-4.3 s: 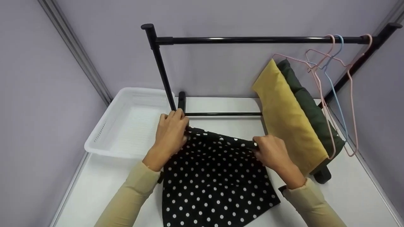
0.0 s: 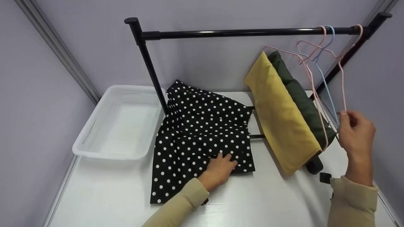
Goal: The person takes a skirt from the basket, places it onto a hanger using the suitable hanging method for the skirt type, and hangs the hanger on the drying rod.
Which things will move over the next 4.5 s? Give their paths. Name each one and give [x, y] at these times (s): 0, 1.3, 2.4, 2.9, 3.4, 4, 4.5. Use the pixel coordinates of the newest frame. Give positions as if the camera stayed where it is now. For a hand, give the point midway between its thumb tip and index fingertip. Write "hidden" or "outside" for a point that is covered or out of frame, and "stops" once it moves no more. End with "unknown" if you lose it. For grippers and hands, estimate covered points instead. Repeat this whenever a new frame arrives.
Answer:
pink wire hanger: hidden [353, 63] hidden hidden hidden [273, 113] [271, 114]

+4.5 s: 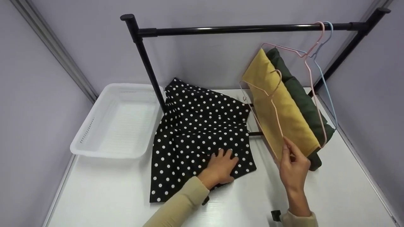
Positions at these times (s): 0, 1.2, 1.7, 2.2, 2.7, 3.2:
black polka-dot skirt: [199, 134] [198, 132] [196, 130] [194, 129] [190, 126] [190, 124]
pink wire hanger: [270, 112] [261, 116] [271, 112] [273, 113] [273, 112] [273, 110]
left hand: [235, 168] [238, 159] [226, 145] [218, 140] [206, 131] [201, 128]

